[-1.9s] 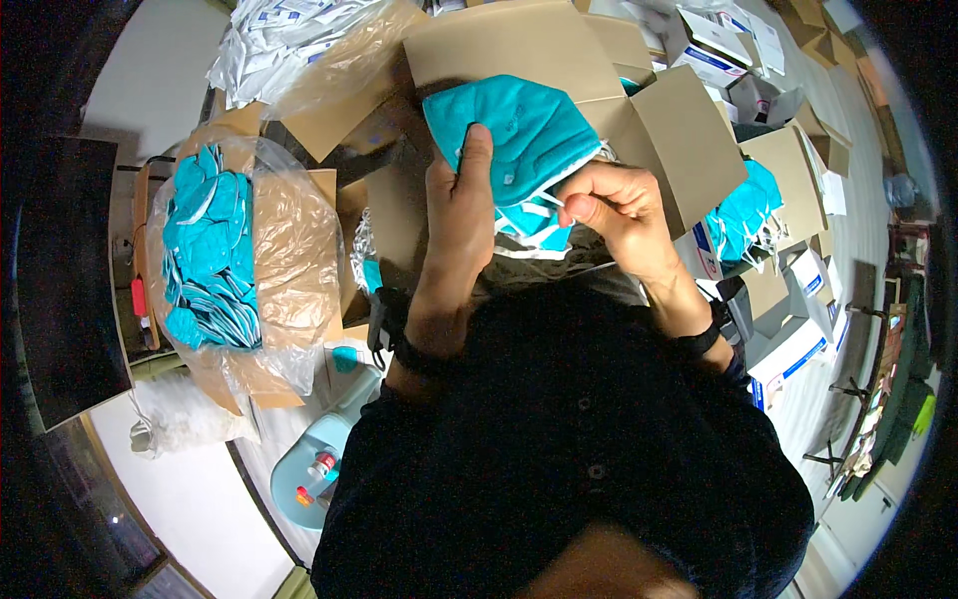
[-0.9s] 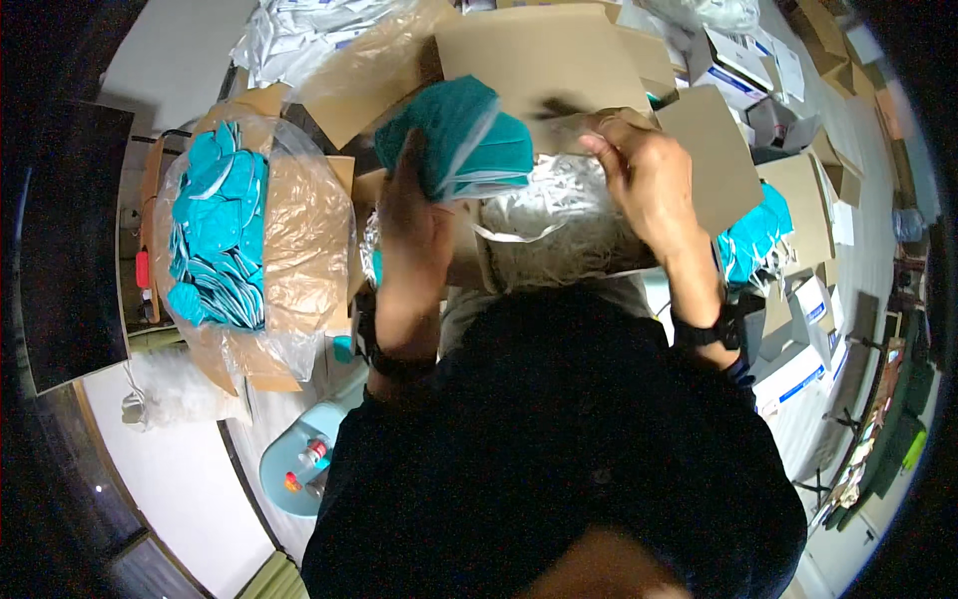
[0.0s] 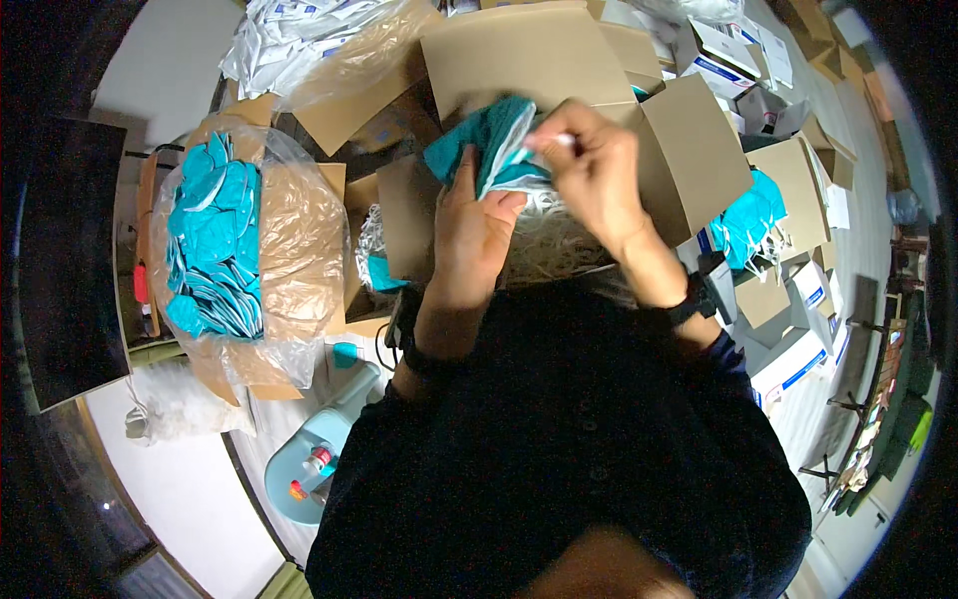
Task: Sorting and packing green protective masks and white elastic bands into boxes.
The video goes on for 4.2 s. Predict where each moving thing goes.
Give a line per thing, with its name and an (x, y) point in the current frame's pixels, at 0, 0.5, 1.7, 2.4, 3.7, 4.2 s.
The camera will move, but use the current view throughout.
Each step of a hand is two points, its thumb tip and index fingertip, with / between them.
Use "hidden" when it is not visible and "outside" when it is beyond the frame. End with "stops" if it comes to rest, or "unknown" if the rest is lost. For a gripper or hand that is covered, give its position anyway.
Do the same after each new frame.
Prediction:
stack of teal masks: (486, 147) (453, 147) (521, 186) (486, 181) (220, 235) hidden
bundle of white elastic bands: (551, 232) (551, 232) (551, 232) (551, 232) (551, 232) (545, 169)
left hand: (459, 150)/(482, 136) (405, 152)/(428, 138) (496, 204)/(500, 174) (452, 211)/(435, 176) (262, 252)/(259, 273) (513, 208)/(525, 141)
right hand: (546, 127)/(548, 130) (549, 125)/(536, 132) (542, 136)/(539, 154) (489, 164)/(485, 153) (562, 177)/(601, 130) (550, 239)/(532, 205)

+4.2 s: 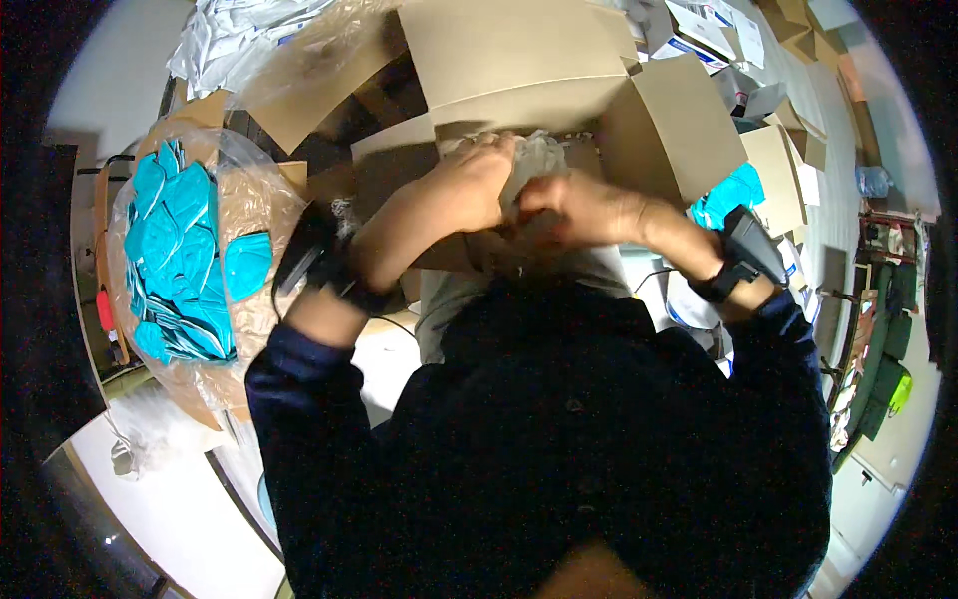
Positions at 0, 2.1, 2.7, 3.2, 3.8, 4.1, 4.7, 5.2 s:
bundle of white elastic bands: (536, 168) (582, 168) (659, 140) (659, 176) (657, 178) (659, 185) (678, 149) (649, 152)
small bunch of teal masks with straps: (354, 278) (354, 278) (354, 278) (354, 278) (376, 260) (325, 265) (190, 283) (156, 302)
left hand: (497, 208)/(506, 134) (564, 171)/(560, 134) (352, 273)/(345, 262) (358, 278)/(349, 263) (413, 262)/(396, 240) (396, 262)/(393, 251) (188, 310)/(164, 310) (116, 307)/(109, 293)
right hand: (539, 239)/(516, 202) (586, 140)/(558, 135) (683, 143)/(682, 118) (670, 184)/(672, 149) (668, 194)/(675, 156) (675, 197)/(682, 160) (729, 143)/(733, 120) (692, 155)/(697, 109)

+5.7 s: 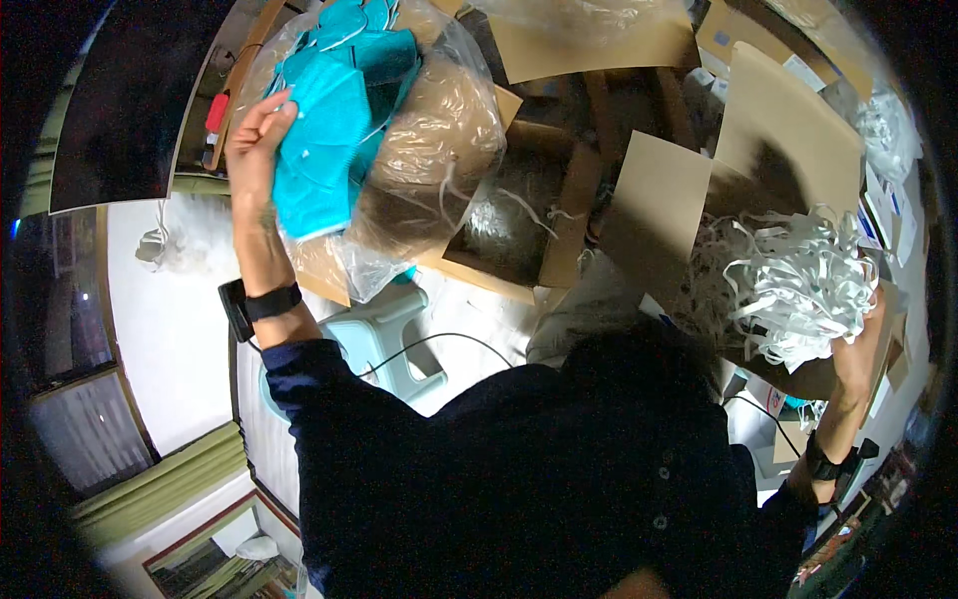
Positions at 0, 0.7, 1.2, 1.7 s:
bundle of white elastic bands: (801, 288) (821, 278) (919, 262) (809, 278)
left hand: (298, 115)/(299, 104) (450, 72)/outside (794, 251)/(802, 246) (825, 268)/(828, 239)
right hand: (829, 306)/(845, 269) (866, 285)/(871, 256) unknown

